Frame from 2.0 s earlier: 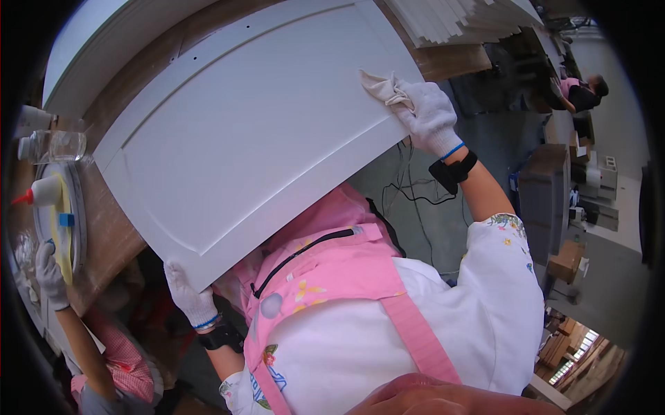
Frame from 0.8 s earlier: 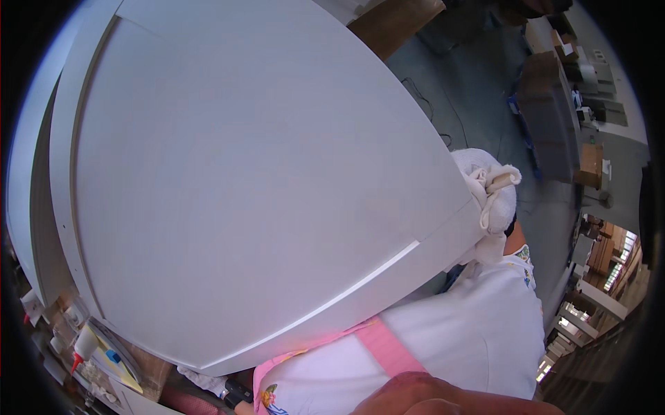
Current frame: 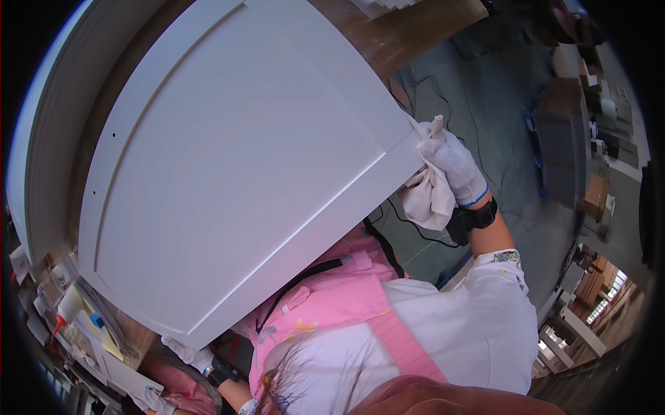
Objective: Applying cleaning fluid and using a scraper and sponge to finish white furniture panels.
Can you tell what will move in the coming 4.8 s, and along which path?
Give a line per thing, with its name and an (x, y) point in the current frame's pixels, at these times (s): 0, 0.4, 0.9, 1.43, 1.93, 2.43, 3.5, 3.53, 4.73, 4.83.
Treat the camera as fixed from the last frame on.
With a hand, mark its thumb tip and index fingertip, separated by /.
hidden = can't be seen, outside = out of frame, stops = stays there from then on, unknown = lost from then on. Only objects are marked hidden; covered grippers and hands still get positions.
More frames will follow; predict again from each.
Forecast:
white cabinet door panel: (229, 176) (214, 187) (206, 210) (194, 227) (209, 215) (231, 193) (229, 201) stops
white wiping cloth: (428, 187) (436, 138) (96, 81) (150, 59) stops
small metal scraper blade: hidden (101, 155) (101, 155) (96, 149) (91, 141) (375, 144) (384, 138) (385, 138) (376, 145) (383, 137)
left hand: (165, 340)/(165, 320) (172, 335)/(172, 316) (179, 328)/(182, 318) (182, 329)/(188, 320) (180, 332)/(186, 322) (176, 332)/(178, 320) stops
right hand: (421, 144)/(403, 136) (420, 123)/(417, 104) (68, 128)/(43, 107) (115, 126)/(122, 119) (112, 142)/(123, 131) (387, 142)/(387, 134) (390, 132)/(400, 127) (390, 132)/(401, 127) (393, 143)/(398, 135) (397, 137)/(401, 130)

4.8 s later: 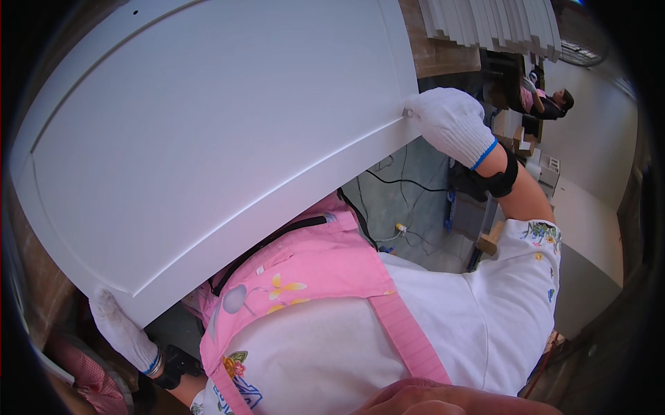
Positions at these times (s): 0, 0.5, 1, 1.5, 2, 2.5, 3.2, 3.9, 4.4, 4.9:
white cabinet door panel: (208, 130) (208, 130) (208, 130) (207, 130) (206, 130) (224, 119) (232, 97) (256, 105) (197, 111) (196, 110)
small metal scraper blade: (407, 112) (404, 112) (407, 115) (409, 112) (405, 114) (415, 104) (467, 136) (426, 118) (417, 127) (414, 127)
left hand: (100, 292)/(100, 278) (98, 290)/(100, 278) (100, 291)/(100, 277) (99, 290)/(100, 277) (99, 291)/(99, 278) (93, 310)/(91, 291) unknown
right hand: (421, 115)/(419, 113) (416, 116)/(415, 114) (420, 115)/(418, 114) (425, 114)/(422, 113) (419, 112)/(418, 109) (415, 110)/(407, 114) (455, 147)/(442, 137) (416, 126)/(415, 121) (407, 141)/(415, 122) (408, 139)/(416, 121)

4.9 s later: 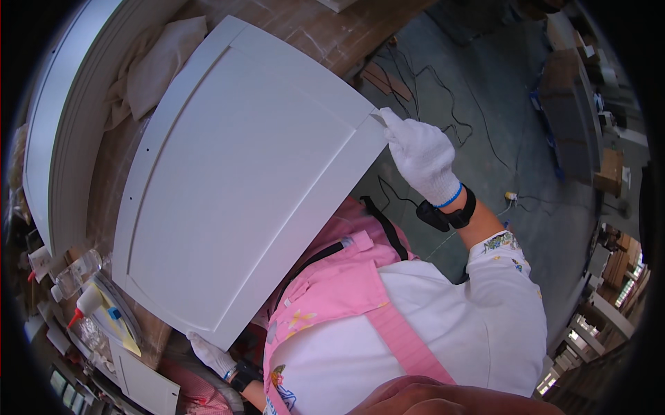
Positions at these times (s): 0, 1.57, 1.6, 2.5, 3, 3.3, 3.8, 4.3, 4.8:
white cabinet door panel: (237, 179) (237, 179) (238, 179) (238, 179) (238, 178) (237, 179) (239, 179) (233, 188) (231, 191)
small metal scraper blade: (378, 118) (379, 112) (373, 117) (396, 122) (398, 121) (399, 122) (401, 123) (386, 97) (267, 141)
right hand: (392, 130)/(387, 105) (388, 125)/(383, 101) (389, 123)/(384, 100) (408, 136)/(404, 116) (408, 134)/(404, 115) unknown

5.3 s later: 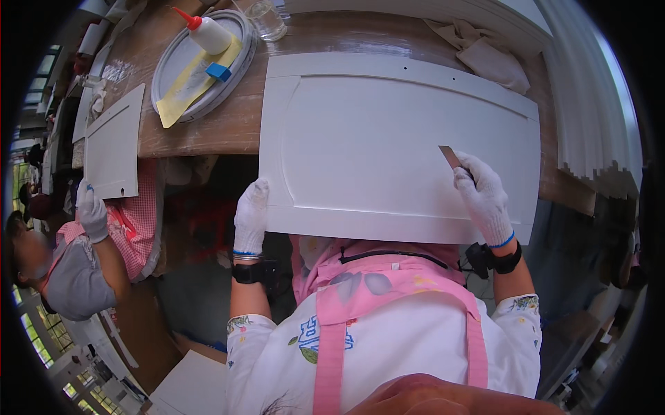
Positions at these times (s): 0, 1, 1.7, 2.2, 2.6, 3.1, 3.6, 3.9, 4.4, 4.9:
small metal scraper blade: (450, 157) (306, 81) (305, 85) (309, 83) (307, 80) (306, 82) (307, 81) (307, 81) (309, 80) (390, 58)
left hand: (259, 181)/(272, 182) (269, 192)/(257, 176) unknown
right hand: (458, 172)/(453, 157) (322, 89)/(316, 83) (324, 94)/(319, 90) (327, 97)/(322, 93) (322, 86)/(318, 84) (324, 86)/(320, 84) (326, 88)/(323, 87) (324, 86)/(319, 85) (327, 86)/(320, 83) (401, 64)/(394, 57)

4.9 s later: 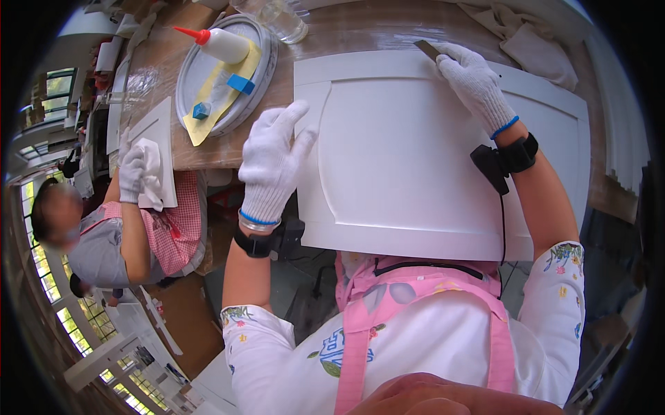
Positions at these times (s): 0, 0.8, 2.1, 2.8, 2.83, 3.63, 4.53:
white cabinet door panel: (442, 156) (433, 155) (399, 155) (397, 153) (397, 153) (398, 153) (398, 159)
small metal scraper blade: (427, 50) (429, 56) (317, 113) (318, 128) (319, 136) (319, 160) hidden
left hand: (310, 132)/(299, 107) (267, 209)/(260, 215) (312, 214)/(327, 216) (315, 215)/(330, 216) (315, 215)/(329, 216) (309, 225)/(324, 213) (278, 232)/(321, 214)
right hand: (440, 57)/(430, 48) (444, 66)/(430, 60) (337, 111)/(332, 108) (338, 125)/(333, 120) (339, 135)/(336, 130) (344, 164)/(339, 157) (351, 247)/(347, 240)

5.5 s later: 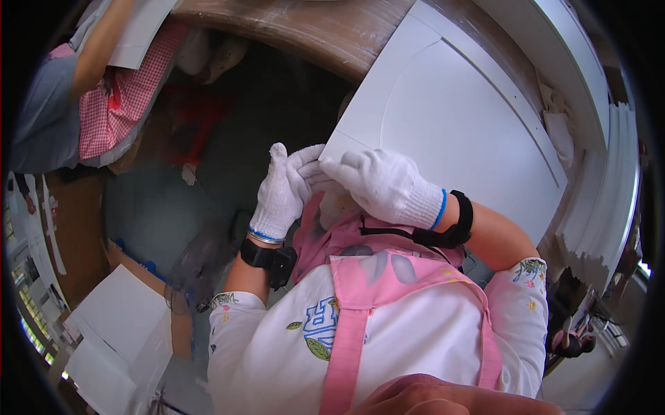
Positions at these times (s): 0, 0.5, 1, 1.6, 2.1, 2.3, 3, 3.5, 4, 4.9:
white cabinet door panel: (452, 127) (455, 132) (456, 129) (456, 130) (455, 129) (462, 132) (457, 151) (458, 153) (460, 154) (469, 140)
small metal scraper blade: hidden (391, 21) (381, 29) (416, 23) (414, 20) (369, 42) (544, 119) (540, 165) (515, 126) (457, 51)
left hand: (270, 143)/(323, 147) (319, 153)/(332, 146) (321, 157)/(332, 151) (319, 155)/(327, 151) (318, 155)/(328, 151) (321, 155)/(332, 150) (317, 142)/(324, 134) (344, 120)/(321, 87) (349, 124)/(324, 87) (353, 124)/(332, 94)
right hand: (350, 173)/(333, 153) (410, 42)/(396, 23) (413, 44)/(400, 25) (426, 38)/(417, 22) (428, 33)/(417, 17) (400, 63)/(380, 44) (546, 129)/(546, 125) (546, 176)/(546, 173) (527, 141)/(524, 134) (478, 70)/(475, 64)

